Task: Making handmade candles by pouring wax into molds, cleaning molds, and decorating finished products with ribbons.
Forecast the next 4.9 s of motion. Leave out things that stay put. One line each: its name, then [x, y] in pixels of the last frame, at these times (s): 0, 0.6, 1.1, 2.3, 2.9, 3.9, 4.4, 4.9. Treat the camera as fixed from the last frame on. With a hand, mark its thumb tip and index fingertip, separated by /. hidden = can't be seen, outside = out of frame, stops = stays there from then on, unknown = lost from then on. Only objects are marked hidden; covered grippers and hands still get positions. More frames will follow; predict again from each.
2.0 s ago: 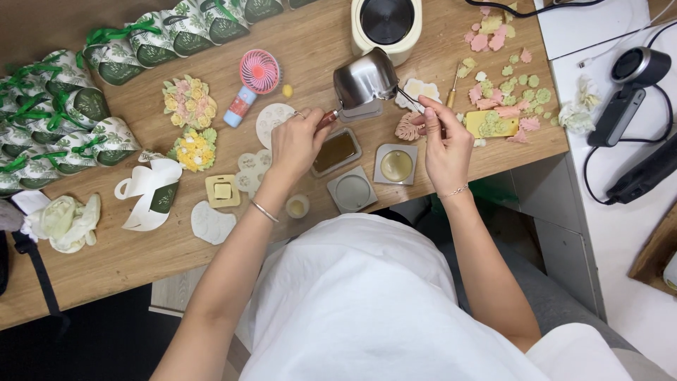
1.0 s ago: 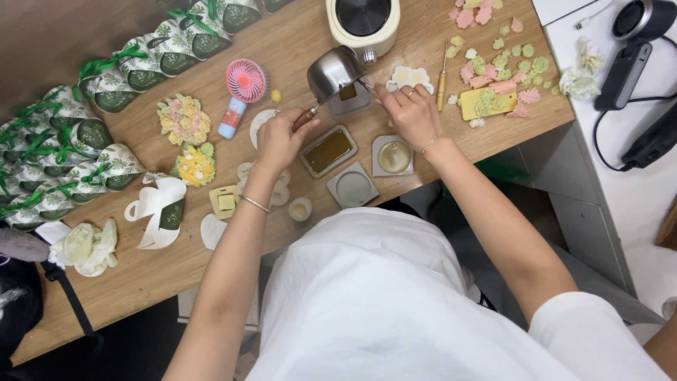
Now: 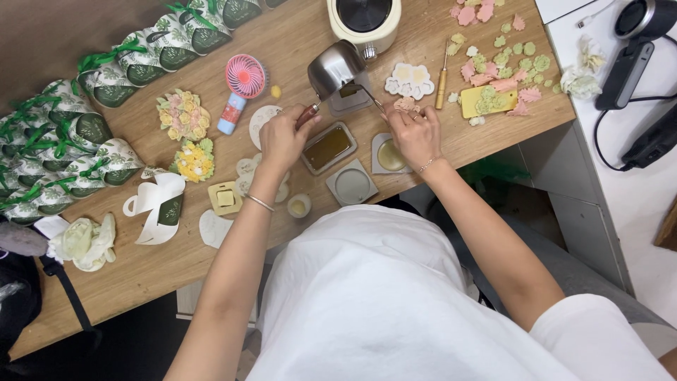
steel pot with wooden handle: [335, 70] [333, 72] [306, 66] [373, 42] [376, 18] outside outside outside
metal spoon with wire handle: [367, 94] [368, 91] [364, 92] outside stops
pink wax flower piece: [405, 105] [405, 105] [405, 105] [405, 105] [407, 123] [410, 20] [390, 75] [399, 82]
left hand: [319, 119]/[308, 117] [320, 120]/[308, 121] [310, 114]/[305, 128] [362, 94]/[368, 109] [373, 68]/[380, 85] [364, 38]/[358, 42] [376, 49]/[395, 47] [376, 51]/[397, 57]
right hand: [386, 114]/[387, 103] [382, 115]/[382, 101] [383, 120]/[384, 107] [433, 81]/[437, 57] [402, 137]/[414, 102] [418, 28]/outside [413, 41]/[381, 39] [411, 44]/[382, 52]

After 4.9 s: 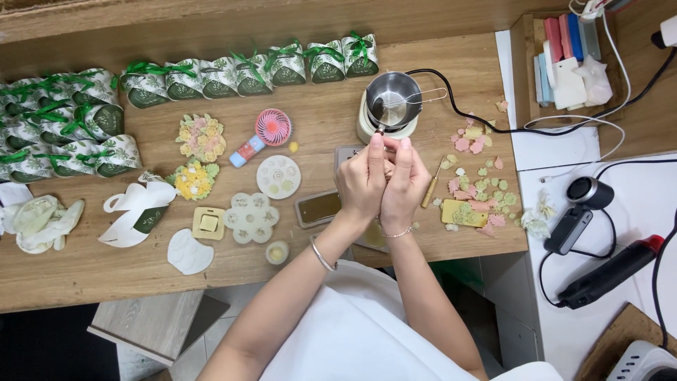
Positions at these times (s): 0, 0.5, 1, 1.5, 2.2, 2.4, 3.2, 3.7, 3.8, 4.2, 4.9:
metal spoon with wire handle: [419, 98] [419, 98] [408, 82] [413, 108] [395, 90] [389, 81] stops
pink wax flower piece: [388, 167] [391, 171] [377, 77] [379, 103] [383, 86] stops
left hand: [378, 140]/[391, 149] [379, 141]/[389, 157] [375, 70]/[369, 67] [379, 81]/[379, 69] [263, 218]/[260, 206] [263, 225]/[258, 214] [269, 257]/[267, 227] [274, 249]/[269, 230] [273, 251]/[267, 229] [268, 254]/[265, 231] [111, 242]/[95, 237]
right hand: [405, 144]/[381, 141] [408, 143]/[385, 146] [431, 70]/[446, 61] [435, 105]/[436, 101] [404, 98]/[406, 84] [402, 119]/[416, 94] [353, 228]/[353, 221] [338, 240]/[338, 231] [339, 239]/[340, 231] [335, 237]/[338, 231] [346, 243]/[344, 232]

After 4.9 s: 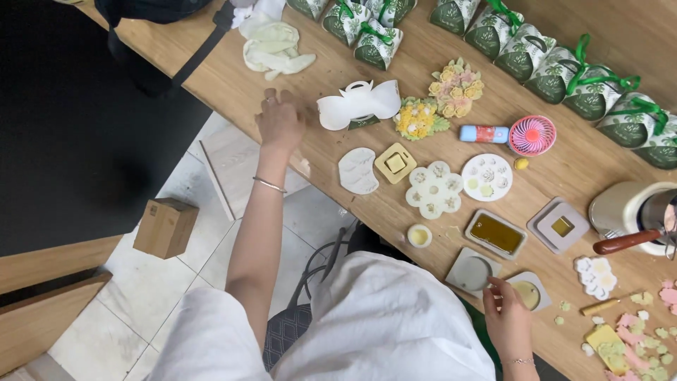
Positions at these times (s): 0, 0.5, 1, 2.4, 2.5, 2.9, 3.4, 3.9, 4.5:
unfolded white and green paper gift box: [359, 106] [365, 101] [361, 96] hidden hidden hidden [307, 106] stops
left hand: [301, 113]/[294, 98] [351, 107]/[346, 96] [341, 106]/[340, 81] [580, 278]/[595, 279] [595, 298]/[612, 301] [586, 319]/[603, 327] [504, 267]/[518, 268] [424, 259]/[434, 256] [252, 190]/[254, 183]
right hand: [487, 291]/[490, 280] [472, 286]/[475, 276] [463, 287]/[465, 277] outside outside outside [527, 371]/[526, 365] [531, 303]/[531, 295] [363, 188]/[358, 177]

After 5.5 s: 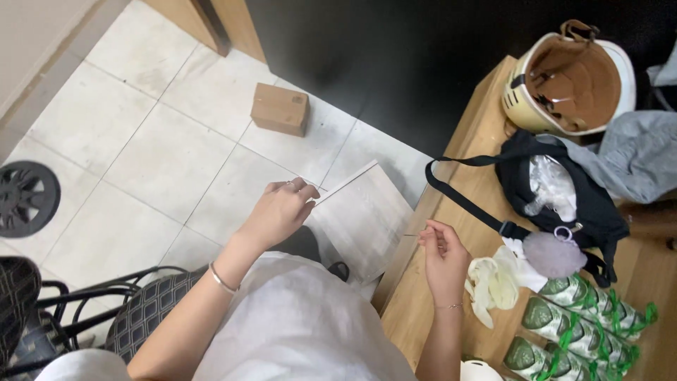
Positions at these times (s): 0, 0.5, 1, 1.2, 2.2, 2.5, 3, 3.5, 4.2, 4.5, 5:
left hand: [312, 207]/[315, 199] [224, 94]/[221, 88] [24, 75]/[12, 76] outside outside outside outside outside outside outside outside
right hand: [428, 231]/[427, 223] [302, 151]/[301, 147] [120, 41]/[119, 42] [29, 21]/[29, 25] outside outside outside outside outside outside outside

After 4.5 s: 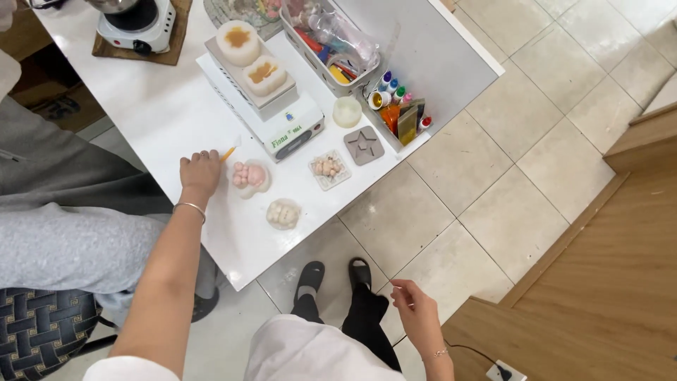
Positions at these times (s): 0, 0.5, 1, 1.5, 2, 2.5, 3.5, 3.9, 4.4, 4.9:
yellow craft knife with white tips: [227, 153] [165, 316] outside outside outside outside hidden hidden hidden hidden
left hand: [215, 164]/[211, 158] [189, 314]/[186, 317] outside outside outside outside outside unknown
right hand: [398, 287]/[395, 279] [345, 226]/[339, 223] outside outside outside outside outside outside outside outside

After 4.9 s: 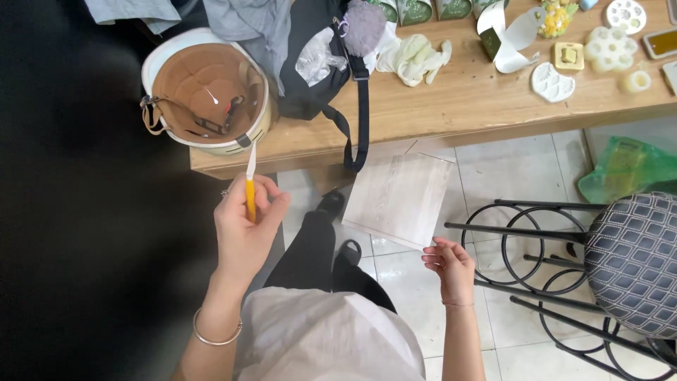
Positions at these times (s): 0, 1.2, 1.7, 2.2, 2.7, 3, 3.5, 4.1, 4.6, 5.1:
yellow craft knife with white tips: [251, 193] [288, 194] [294, 192] [292, 191] [356, 198] [417, 254] [470, 298] [660, 336] [668, 307] [630, 293]
left hand: [286, 197]/[262, 209] [312, 200]/[300, 200] [317, 198]/[305, 197] [317, 199]/[306, 197] [372, 210]/[358, 190] [419, 262]/[412, 217] [438, 310]/[450, 265] [487, 327]/[480, 305] [512, 286]/[498, 265] [534, 296]/[520, 273]
right hand: [443, 247]/[435, 240] [428, 249]/[420, 243] [431, 247]/[423, 242] [429, 245]/[422, 240] [441, 252]/[433, 244] [433, 265]/[421, 248] [506, 291]/[486, 285] outside/[671, 308] outside/[675, 287] [638, 282]/[642, 272]

